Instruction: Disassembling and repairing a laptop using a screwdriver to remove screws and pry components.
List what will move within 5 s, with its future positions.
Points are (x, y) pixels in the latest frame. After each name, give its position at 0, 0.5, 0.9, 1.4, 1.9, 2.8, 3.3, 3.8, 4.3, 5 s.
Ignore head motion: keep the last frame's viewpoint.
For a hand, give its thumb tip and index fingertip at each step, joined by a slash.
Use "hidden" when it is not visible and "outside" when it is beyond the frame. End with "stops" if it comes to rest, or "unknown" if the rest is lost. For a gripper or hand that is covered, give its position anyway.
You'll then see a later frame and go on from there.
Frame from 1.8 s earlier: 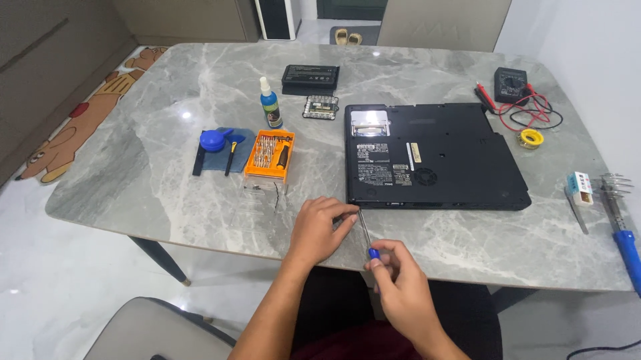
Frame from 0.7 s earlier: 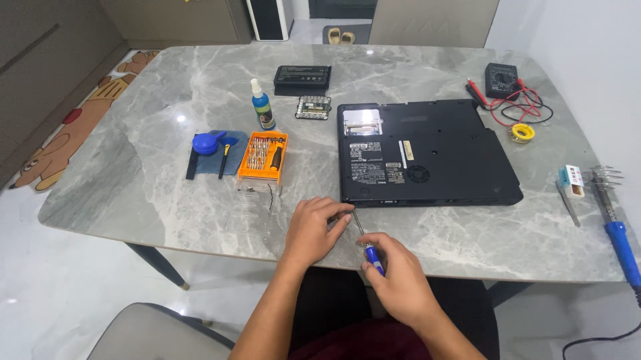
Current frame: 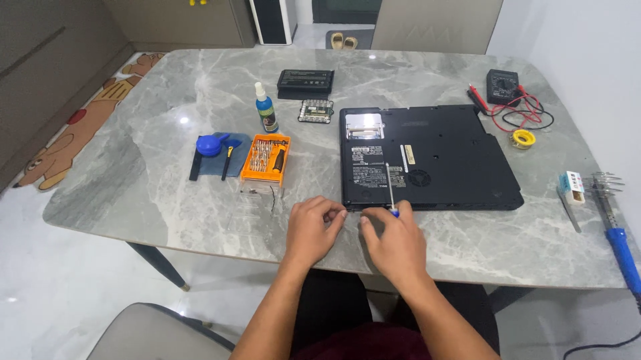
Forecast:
black Dell laptop: (426, 158) (426, 158) (424, 155) (433, 181) (434, 186) (436, 176) (433, 184) (440, 190) (435, 200) (438, 190)
blue-handled screwdriver: (393, 203) (508, 130) (487, 147) (493, 198) (505, 195) (529, 238) (544, 264) (536, 249) (550, 256) (568, 266)
tiny black screw: hidden hidden hidden (331, 196) (316, 199) (240, 181) hidden hidden hidden hidden
left hand: (345, 214)/(346, 212) (355, 210)/(350, 214) (355, 210)/(353, 214) (335, 197)/(337, 202) (316, 205)/(314, 203) (237, 183)/(240, 181) (358, 194)/(328, 145) (356, 228)/(341, 189) (346, 254)/(339, 216) (344, 230)/(324, 193)
right hand: (366, 221)/(365, 216) (464, 153)/(465, 149) (464, 167)/(474, 150) (465, 220)/(480, 201) (471, 224)/(485, 202) (478, 224)/(490, 203) (507, 250)/(522, 228) (488, 264)/(509, 230) (499, 264)/(522, 227) (518, 252)/(549, 233)

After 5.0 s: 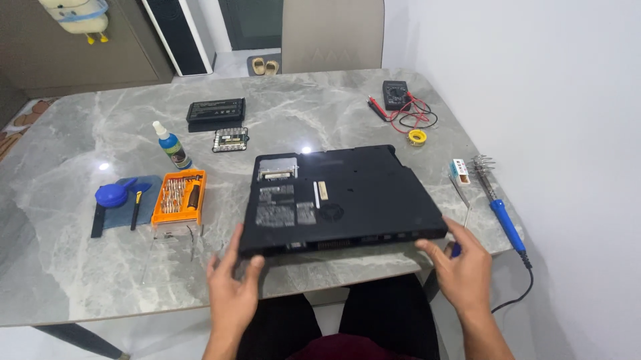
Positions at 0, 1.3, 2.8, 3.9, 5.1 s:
black Dell laptop: (338, 200) (346, 196) (361, 177) (329, 178) (332, 194)
blue-handled screwdriver: (458, 243) (461, 211) (466, 184) (403, 144) (399, 158)
left hand: (263, 256)/(238, 223) (243, 233)/(227, 220) (227, 214)/(230, 174) (249, 120)/(243, 143) (262, 146)/(247, 165)
right hand: (418, 241)/(441, 217) (414, 207)/(460, 177) (432, 177)/(465, 136) (365, 112)/(380, 107) (359, 133)/(373, 140)

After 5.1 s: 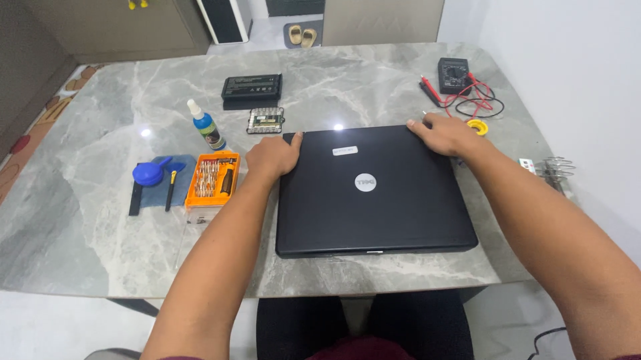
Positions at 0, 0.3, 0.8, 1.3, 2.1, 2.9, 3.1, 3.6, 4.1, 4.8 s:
black Dell laptop: (371, 188) (369, 191) (372, 193) (369, 195) (363, 200) (374, 191) (372, 190) (374, 196) (375, 205) (371, 144)
blue-handled screwdriver: (459, 158) (463, 155) (470, 150) (471, 171) (485, 210) stops
left hand: (299, 131)/(281, 150) (299, 132)/(279, 150) (319, 221)/(285, 184) (322, 259)/(288, 205) (314, 270)/(265, 202) (314, 258)/(294, 214) (312, 257)/(301, 223) (305, 257)/(296, 231) (319, 262)/(308, 217) (321, 253)/(310, 213)
right hand: (408, 121)/(422, 128) (410, 121)/(424, 126) (466, 159)/(472, 159) (473, 170)/(481, 164) (361, 261)/(356, 237) (370, 245)/(372, 248) (372, 246)/(372, 240) (399, 234)/(370, 251) (428, 199)/(381, 209) (379, 3)/outside

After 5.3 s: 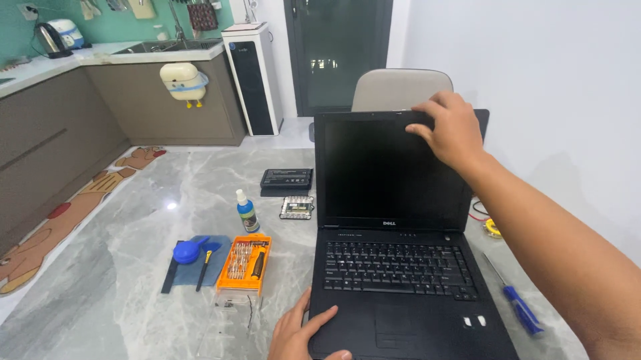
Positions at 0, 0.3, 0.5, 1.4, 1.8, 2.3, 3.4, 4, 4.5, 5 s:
blue-handled screwdriver: (514, 297) (514, 297) (514, 297) (498, 269) (373, 257) (334, 257) (330, 261) (331, 262) (326, 264) (319, 256)
left hand: (348, 350)/(338, 305) (348, 353)/(337, 308) (342, 349)/(336, 309) (336, 347)/(334, 322) (311, 237)/(306, 219) (318, 236)/(317, 219) (315, 236)/(318, 225) stops
right hand: (408, 128)/(415, 108) (448, 168)/(450, 146) (488, 241)/(492, 220) (496, 279)/(498, 266) (375, 264)/(374, 250) (341, 281)/(326, 282) (343, 281)/(324, 287) (335, 298)/(327, 278) (324, 300)/(341, 289) (323, 295)/(322, 297)

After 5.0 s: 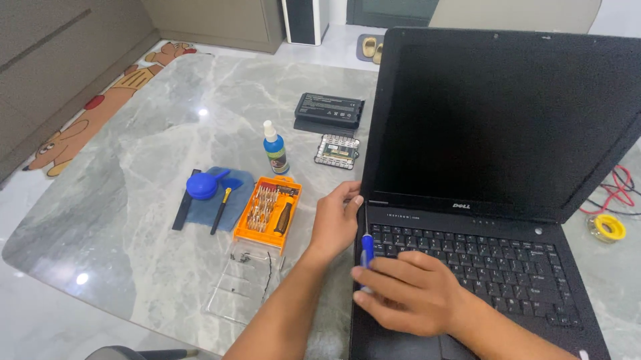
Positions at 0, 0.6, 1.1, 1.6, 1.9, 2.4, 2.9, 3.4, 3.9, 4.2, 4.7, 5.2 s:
right hand: (364, 295)/(363, 300) (378, 285)/(360, 286) (368, 286)/(361, 281) (364, 285)/(378, 268) (371, 286)/(362, 278) (370, 280)/(382, 266) (384, 284)/(370, 277) (364, 284)/(382, 265) (381, 283)/(371, 276) (379, 278)/(374, 278) (371, 276)/(379, 244) (369, 273)/(386, 246)

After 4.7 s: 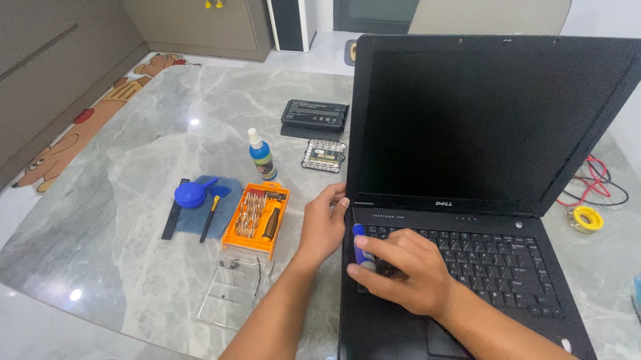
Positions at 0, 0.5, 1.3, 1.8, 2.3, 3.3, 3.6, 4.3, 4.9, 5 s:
black Dell laptop: (460, 213) (460, 213) (460, 213) (405, 225) stops
blue-handled screwdriver: (360, 236) (358, 237) (375, 230) (436, 188) (426, 194) (420, 191) (418, 190) (420, 190) (449, 183) (475, 175)
tiny black screw: hidden hidden hidden (367, 193) (365, 203) (210, 276) hidden hidden hidden hidden
left hand: (344, 201)/(351, 186) (344, 200)/(351, 186) (345, 200)/(349, 178) (362, 206)/(354, 185) (364, 204)/(363, 199) (204, 278)/(210, 277) (193, 277)/(204, 285) (202, 286)/(213, 288) (201, 285)/(203, 283) (196, 276)/(198, 279)
right hand: (355, 276)/(360, 244) (353, 273)/(367, 245) (391, 252)/(397, 258) (487, 190)/(499, 175) (471, 192)/(482, 178) (464, 187)/(456, 179) (463, 184)/(454, 176) (466, 185)/(458, 183) (503, 174)/(491, 166) (539, 170)/(523, 160)

